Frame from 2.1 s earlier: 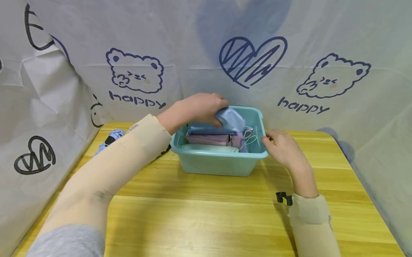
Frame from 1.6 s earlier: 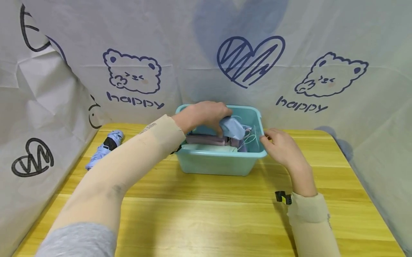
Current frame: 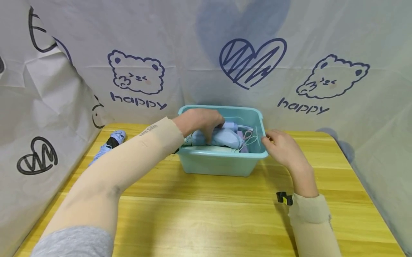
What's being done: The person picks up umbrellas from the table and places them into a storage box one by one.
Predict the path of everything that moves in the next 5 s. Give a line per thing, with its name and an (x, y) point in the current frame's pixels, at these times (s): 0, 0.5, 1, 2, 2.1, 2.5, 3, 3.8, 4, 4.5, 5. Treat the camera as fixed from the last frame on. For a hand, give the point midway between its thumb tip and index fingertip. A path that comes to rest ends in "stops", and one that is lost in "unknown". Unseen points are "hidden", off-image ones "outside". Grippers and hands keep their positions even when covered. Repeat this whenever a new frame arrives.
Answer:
left hand: (214, 136) (215, 126) (198, 116) (153, 134) (152, 136) (148, 147) (151, 152) (151, 151) (151, 151) (149, 150) (148, 146)

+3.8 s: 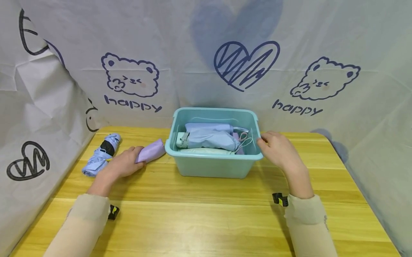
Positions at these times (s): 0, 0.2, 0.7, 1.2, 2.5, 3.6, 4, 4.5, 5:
lavender sleeved umbrella: (144, 156) (144, 155) (142, 155) (142, 150) (154, 128) (190, 129) (202, 134) (208, 138) (207, 143)
left hand: (147, 153) (146, 154) (144, 153) (143, 149) (157, 128) (190, 130) (198, 134) (206, 137) (207, 141)

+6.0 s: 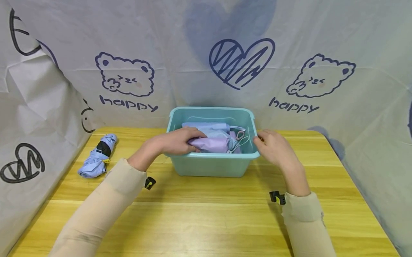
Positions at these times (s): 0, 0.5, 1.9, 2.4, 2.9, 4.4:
left hand: (202, 145) (201, 143) (155, 129) (135, 135) (124, 138) (107, 147)

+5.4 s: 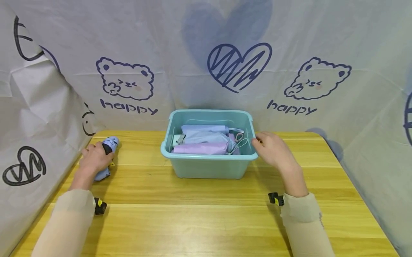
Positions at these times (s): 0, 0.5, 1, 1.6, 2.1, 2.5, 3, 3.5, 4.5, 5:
blue folded umbrella with black strap: (104, 158) (109, 155) (115, 151) (125, 144) (131, 137) (142, 133) (162, 128) (180, 126) (220, 125) (232, 127)
left hand: (110, 148) (114, 143) (120, 139) (127, 131) (133, 124) (144, 120) (164, 115) (184, 114) (224, 115) (235, 117)

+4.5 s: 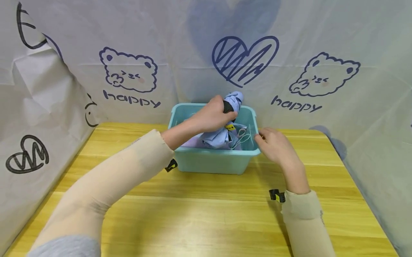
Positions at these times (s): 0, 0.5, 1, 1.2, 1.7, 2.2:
blue folded umbrella with black strap: (223, 120) (236, 123) (243, 125) (244, 129) (241, 136) hidden
left hand: (227, 110) (239, 113) (241, 113) (244, 123) (242, 133) unknown

